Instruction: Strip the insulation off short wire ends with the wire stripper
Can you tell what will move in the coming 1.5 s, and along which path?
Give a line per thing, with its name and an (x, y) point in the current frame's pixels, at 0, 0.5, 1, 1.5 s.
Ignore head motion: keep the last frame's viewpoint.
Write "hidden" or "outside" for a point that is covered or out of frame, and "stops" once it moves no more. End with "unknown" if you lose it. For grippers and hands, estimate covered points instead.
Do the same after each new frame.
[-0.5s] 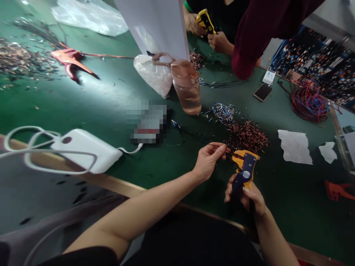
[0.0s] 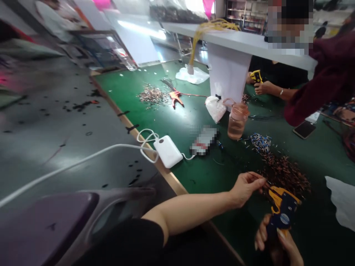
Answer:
yellow and navy wire stripper: (283, 219) (283, 216) (283, 213) (279, 212)

